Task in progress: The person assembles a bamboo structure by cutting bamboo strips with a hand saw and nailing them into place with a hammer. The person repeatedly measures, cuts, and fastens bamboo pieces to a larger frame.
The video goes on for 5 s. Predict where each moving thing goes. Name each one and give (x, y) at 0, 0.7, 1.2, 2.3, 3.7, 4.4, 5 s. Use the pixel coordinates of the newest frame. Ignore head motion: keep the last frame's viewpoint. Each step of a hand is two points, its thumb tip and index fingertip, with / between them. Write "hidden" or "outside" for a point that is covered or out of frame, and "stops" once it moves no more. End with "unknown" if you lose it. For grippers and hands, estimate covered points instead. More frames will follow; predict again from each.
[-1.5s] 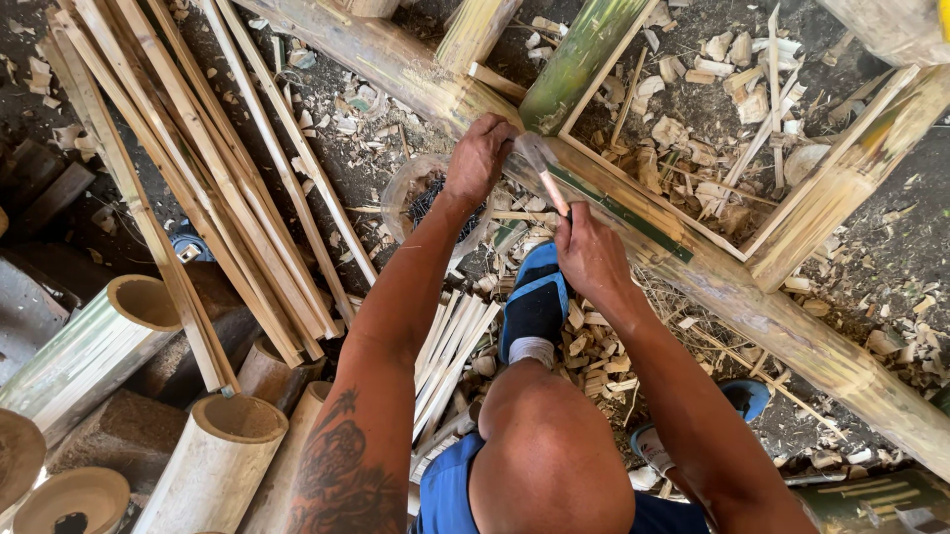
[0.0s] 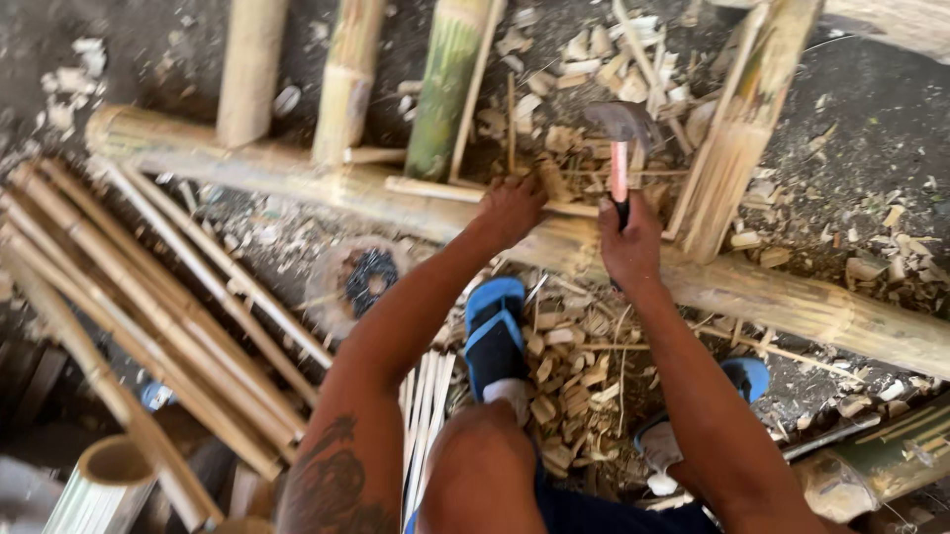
claw hammer with orange and black handle: (619, 181) (745, 136) (719, 148) (582, 150) (476, 33) (787, 82) (817, 80)
short thin bamboo strip: (497, 197) outside outside outside outside outside outside
left hand: (543, 216)/(545, 197) (559, 19)/(535, 13) (570, 25)/(541, 39) (573, 13)/(545, 16) (609, 3)/(555, 15) (689, 35)/(664, 35) (634, 108)/(616, 103)
right hand: (600, 198)/(612, 205) (719, 151)/(711, 166) (702, 153)/(699, 171) (579, 153)/(568, 158) (494, 17)/(495, 8) (773, 68)/(748, 86) (811, 84)/(790, 92)

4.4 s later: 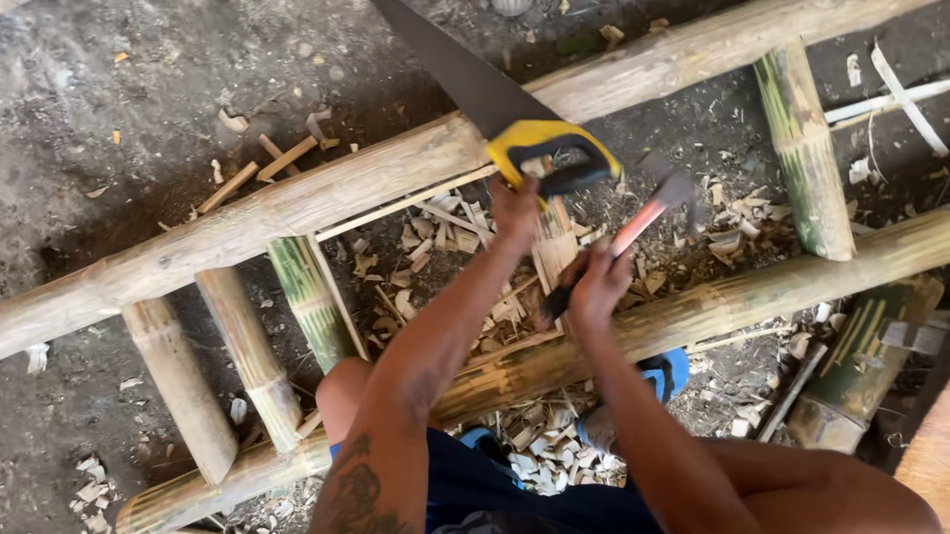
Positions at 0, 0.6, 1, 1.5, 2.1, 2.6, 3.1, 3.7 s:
claw hammer with orange and black handle: (623, 240) (641, 262) (536, 275) (678, 351) (605, 474) outside outside outside
short thin bamboo strip: (419, 197) (419, 197) (419, 197) (419, 197) (419, 197) outside outside outside
left hand: (531, 181)/(513, 182) (527, 279)/(511, 270) (445, 203)/(442, 189) (551, 269)/(564, 262) (654, 361)/(659, 370) outside outside outside
right hand: (605, 238)/(597, 255) (638, 274)/(628, 280) (535, 279)/(530, 282) (678, 355)/(674, 361) (619, 464)/(602, 481) outside outside outside

